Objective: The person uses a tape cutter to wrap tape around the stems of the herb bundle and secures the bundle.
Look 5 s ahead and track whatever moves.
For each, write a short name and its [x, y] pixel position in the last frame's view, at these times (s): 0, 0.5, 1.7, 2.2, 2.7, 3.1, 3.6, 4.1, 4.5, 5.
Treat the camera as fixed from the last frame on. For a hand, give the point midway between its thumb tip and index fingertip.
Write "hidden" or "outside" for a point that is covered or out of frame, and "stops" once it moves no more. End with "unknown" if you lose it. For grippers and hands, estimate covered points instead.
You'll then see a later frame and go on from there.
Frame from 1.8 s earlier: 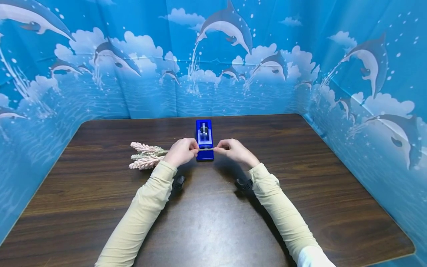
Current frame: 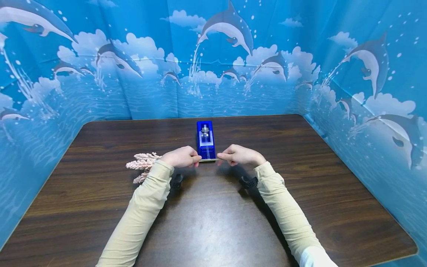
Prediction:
pink and green herb bundle: [149, 163] [149, 166] [156, 158] [157, 155] [154, 158] stops
left hand: [193, 163] [193, 162] [198, 158] [197, 155] [197, 156] [197, 157] [197, 154] [197, 155] [197, 153] [199, 157]
right hand: [214, 161] [217, 160] [219, 156] [216, 157] [214, 157] [214, 156] [214, 153] [214, 152] [213, 153] [208, 158]

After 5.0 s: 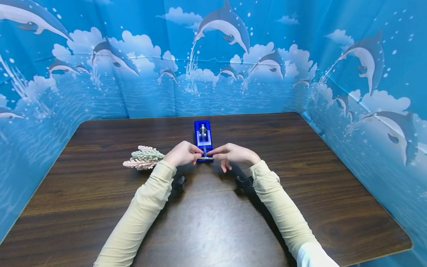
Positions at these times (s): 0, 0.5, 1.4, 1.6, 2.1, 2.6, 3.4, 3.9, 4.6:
pink and green herb bundle: [152, 158] [149, 169] [148, 167] [146, 169] [151, 161] [149, 160] [152, 160] [155, 159] [155, 155]
left hand: [196, 155] [199, 164] [195, 162] [195, 161] [194, 159] [191, 159] [194, 154] stops
right hand: [205, 156] [208, 164] [211, 159] [211, 160] [210, 158] [213, 156] [214, 154] stops

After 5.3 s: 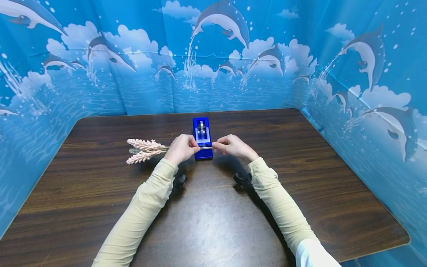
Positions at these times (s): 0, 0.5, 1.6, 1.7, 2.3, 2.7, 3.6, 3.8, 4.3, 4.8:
pink and green herb bundle: [153, 150] [153, 151] [153, 158] [153, 158] [153, 159] [153, 159] [144, 160] [145, 159] [144, 145] [151, 103]
left hand: [193, 149] [193, 149] [193, 151] [193, 151] [192, 152] [192, 154] [188, 148] [190, 149] [189, 149] [178, 132]
right hand: [209, 149] [209, 150] [204, 151] [203, 151] [204, 152] [203, 156] [199, 143] [194, 149] [193, 153] [184, 141]

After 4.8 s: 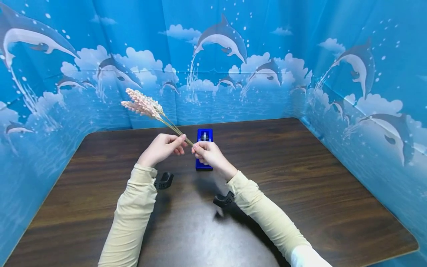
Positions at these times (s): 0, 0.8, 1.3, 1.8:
pink and green herb bundle: [157, 115] [162, 121] [165, 130] [172, 142]
left hand: [182, 142] [168, 145] [167, 152] [168, 162]
right hand: [188, 150] [166, 160] [167, 175] [170, 188]

